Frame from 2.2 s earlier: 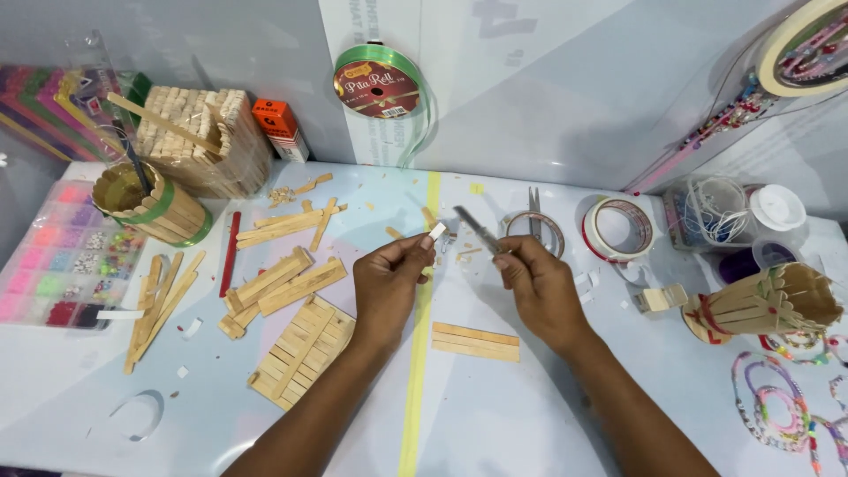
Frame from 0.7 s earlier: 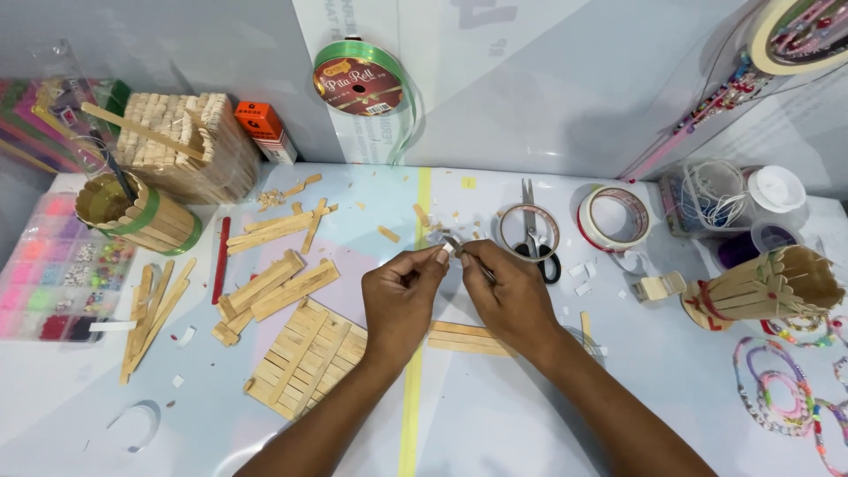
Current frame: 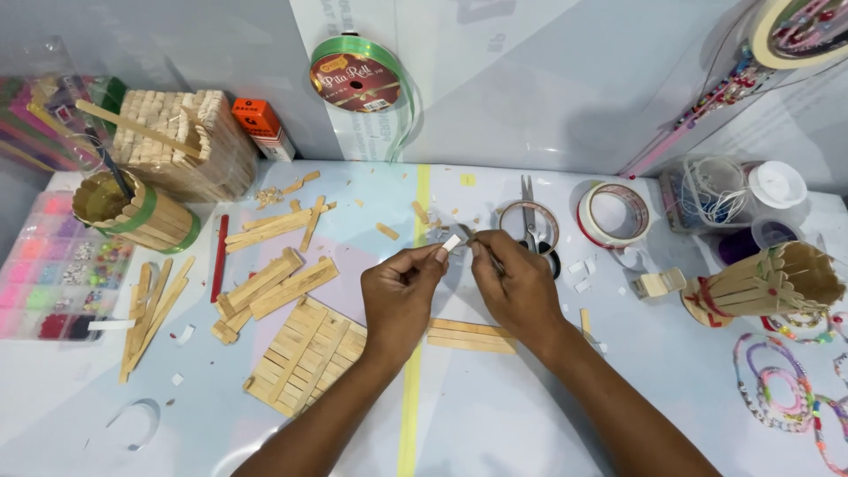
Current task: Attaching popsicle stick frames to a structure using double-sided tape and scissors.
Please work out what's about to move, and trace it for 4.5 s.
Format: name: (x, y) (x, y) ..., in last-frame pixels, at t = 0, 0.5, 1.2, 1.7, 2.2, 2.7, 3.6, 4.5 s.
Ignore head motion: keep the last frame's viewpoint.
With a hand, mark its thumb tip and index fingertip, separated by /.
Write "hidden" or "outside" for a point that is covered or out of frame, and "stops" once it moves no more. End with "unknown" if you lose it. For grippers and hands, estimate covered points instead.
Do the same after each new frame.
short taped popsicle stick piece: (449, 245) (448, 241) (450, 237) (445, 238) (445, 239) (427, 229) (433, 235) (454, 271)
clear and yellow utility knife: (490, 257) (487, 250) (493, 255) (486, 262) (511, 272) (533, 280) (498, 269) (481, 249)
left hand: (443, 253)/(445, 246) (441, 252)/(443, 242) (446, 252)/(446, 236) (443, 253)/(443, 237) (445, 253)/(443, 242) (423, 243)/(429, 238) (438, 251)/(438, 242) (446, 259)/(451, 266)
right hand: (483, 247)/(470, 250) (483, 242)/(470, 234) (473, 252)/(458, 240) (468, 262)/(449, 248) (464, 264)/(454, 249) (520, 243)/(500, 224) (493, 261)/(477, 230) (482, 256)/(460, 266)

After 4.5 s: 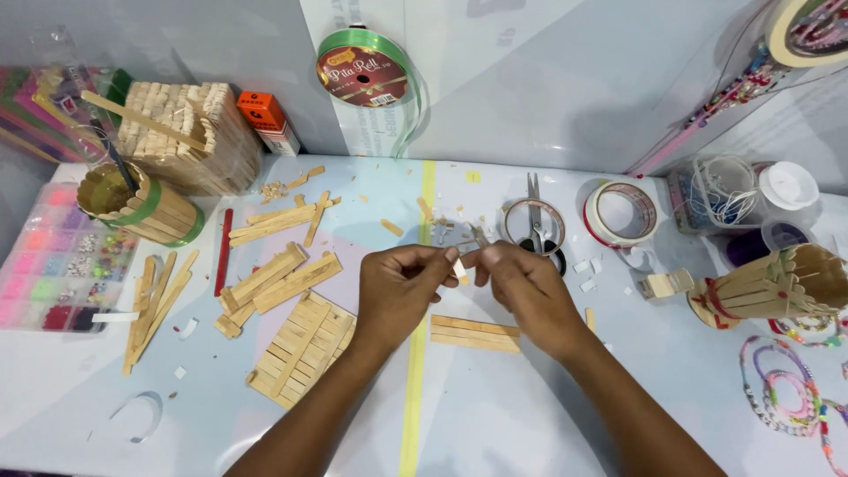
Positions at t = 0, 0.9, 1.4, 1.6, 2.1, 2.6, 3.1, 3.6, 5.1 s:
short taped popsicle stick piece: (458, 268) (446, 269) (446, 269) (446, 271) (446, 273) (447, 272) (446, 272) (446, 273) (455, 244)
clear and yellow utility knife: (486, 246) hidden hidden hidden hidden hidden hidden hidden (502, 290)
left hand: (451, 256)/(456, 263) (443, 251)/(446, 259) (443, 253)/(447, 261) (443, 253)/(448, 259) (444, 253)/(449, 260) (445, 253)/(449, 261) (445, 253)/(448, 261) (442, 254)/(448, 261) (445, 255)/(455, 242)
right hand: (487, 253)/(465, 263) (483, 294)/(456, 276) (481, 292)/(453, 276) (481, 292)/(451, 276) (481, 292)/(452, 276) (479, 293)/(451, 275) (478, 293)/(447, 277) (479, 293)/(451, 274) (494, 272)/(470, 242)

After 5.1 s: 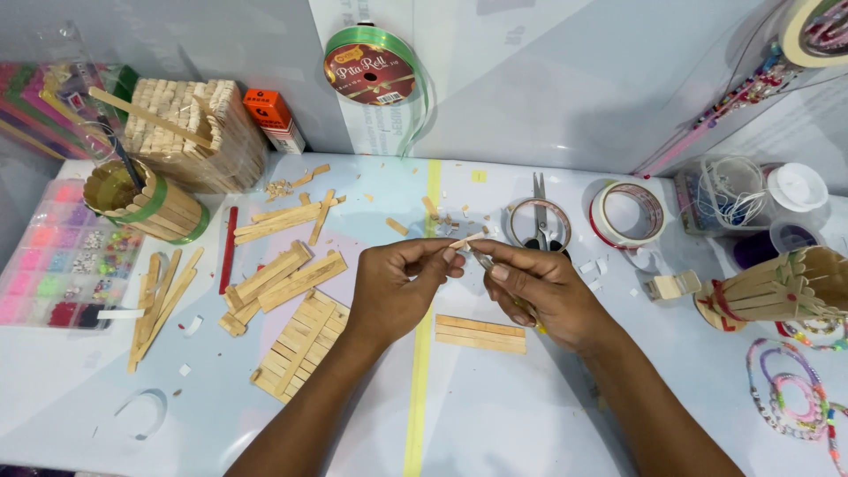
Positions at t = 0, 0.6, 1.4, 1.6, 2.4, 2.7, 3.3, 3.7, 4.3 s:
short taped popsicle stick piece: (461, 244) (450, 238) (457, 241) (453, 238) (453, 241) (459, 245) (487, 267) (500, 256) (556, 322)
clear and yellow utility knife: (509, 290) (527, 268) (551, 239) (626, 261) (552, 245) (561, 297) (558, 242) stops
left hand: (451, 255)/(461, 242) (442, 252)/(449, 247) (441, 256)/(451, 256) (439, 251)/(447, 250) (440, 256)/(451, 256) (445, 259)/(455, 259) (470, 276)/(482, 277) (479, 281)/(492, 281) (519, 394)/(501, 318)
right hand: (500, 272)/(475, 242) (529, 260)/(518, 212) (562, 235)/(549, 202) (613, 262)/(598, 248) (541, 258)/(558, 243) (537, 245)/(538, 231) (485, 279)/(478, 274) (498, 265)/(492, 262) (556, 336)/(557, 329)

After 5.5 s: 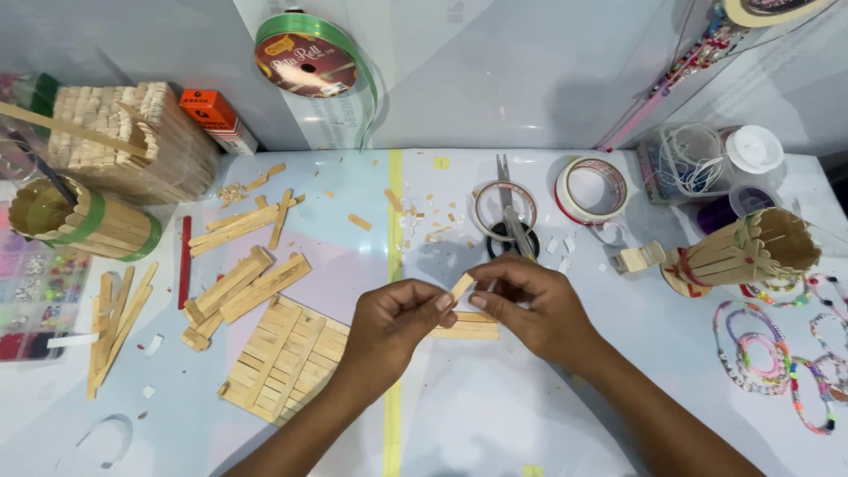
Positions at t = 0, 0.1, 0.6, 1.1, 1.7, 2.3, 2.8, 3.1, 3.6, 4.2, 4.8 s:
short taped popsicle stick piece: (461, 286) (460, 311) (486, 368) (480, 369) (480, 374) (480, 377) (480, 377) (481, 377) (480, 394) (466, 368) (469, 375)
clear and yellow utility knife: (517, 231) (517, 231) (537, 246) (551, 232) stops
clear plastic protractor: (560, 340) (560, 340) (560, 340) (560, 340) (551, 338) (512, 327) (508, 326) (508, 326) (507, 326) (514, 339) (507, 338)
left hand: (449, 301)/(454, 307) (449, 318)/(447, 323) (474, 371)/(457, 376) (466, 371)/(454, 377) (466, 376)/(453, 379) (467, 380)/(454, 379) (469, 381)/(454, 380) (469, 377)/(456, 379) (465, 395)/(452, 396) (452, 376)/(434, 384) (456, 380)/(443, 379)
right hand: (475, 301)/(469, 279) (501, 305)/(497, 288) (539, 279)/(545, 265) (556, 280)/(569, 265) (556, 328)/(562, 321) (508, 322)/(522, 324) (503, 319)/(519, 324) (504, 320)/(517, 324) (505, 322)/(520, 323) (512, 335)/(527, 338) (503, 333)/(517, 337)

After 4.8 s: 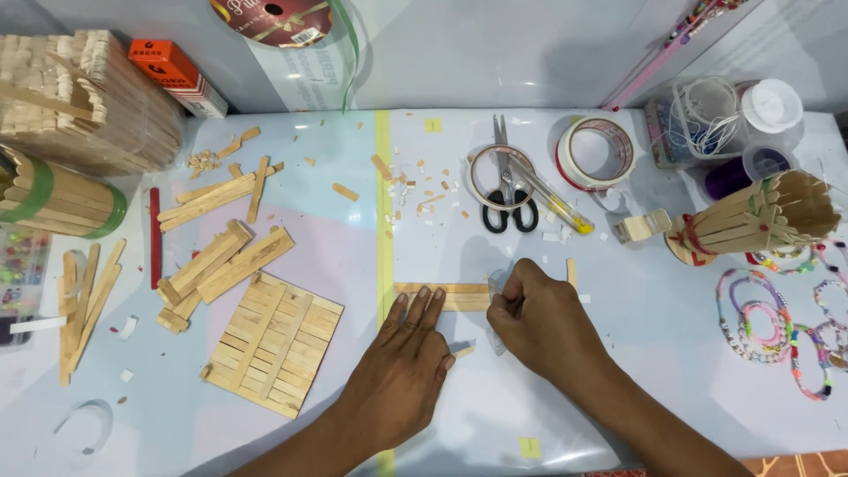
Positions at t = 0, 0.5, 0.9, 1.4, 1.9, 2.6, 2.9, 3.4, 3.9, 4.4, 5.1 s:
short taped popsicle stick piece: (462, 352) (466, 355) (468, 374) (459, 359) (450, 345) (458, 348) (459, 348) (459, 348) (458, 348) (458, 343) (479, 253)
clear plastic protractor: (502, 311) (501, 312) (502, 312) (502, 312) (501, 312) (500, 312) (500, 312) (534, 297) (531, 303) (540, 327) (540, 327)
left hand: (449, 358)/(435, 357) (453, 361)/(439, 361) (453, 379)/(442, 375) (450, 373)/(435, 377) (437, 356)/(424, 359) (447, 355)/(431, 359) (448, 356)/(432, 357) (446, 355)/(431, 358) (445, 356)/(428, 361) (439, 349)/(437, 302) (448, 358)/(438, 305)
right hand: (498, 307)/(512, 311) (496, 307)/(514, 310) (498, 306)/(514, 309) (499, 307)/(514, 311) (497, 306)/(512, 309) (496, 307)/(512, 307) (495, 306)/(511, 308) (529, 291)/(542, 298) (530, 296)/(530, 287) (470, 353)/(457, 332) (492, 265)/(490, 250)

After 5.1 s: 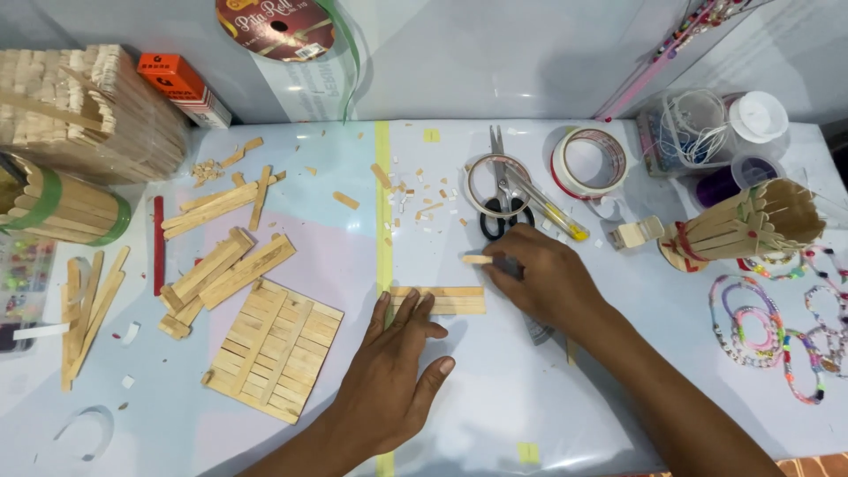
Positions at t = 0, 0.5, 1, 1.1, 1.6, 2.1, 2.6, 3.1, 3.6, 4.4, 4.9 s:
short taped popsicle stick piece: (477, 260) (472, 252) (471, 247) (470, 246) (473, 245) (469, 249) stops
left hand: (447, 362)/(437, 311) (428, 334)/(431, 318) (450, 350)/(449, 293) (455, 354)/(446, 294) (458, 355)/(449, 292) (426, 292)/(439, 273) (457, 251)/(459, 240) (457, 249)/(459, 231) (451, 238)/(452, 229) (413, 285)/(416, 276) (400, 275)/(402, 268)
right hand: (489, 271)/(487, 257) (488, 263)/(484, 247) (489, 256)/(483, 244) (489, 254)/(483, 243) (491, 254)/(484, 241) (490, 254)/(479, 248) (488, 255)/(474, 247) (498, 256)/(489, 245) (489, 283)/(477, 279) (496, 270)/(490, 266) (534, 252)/(536, 249)

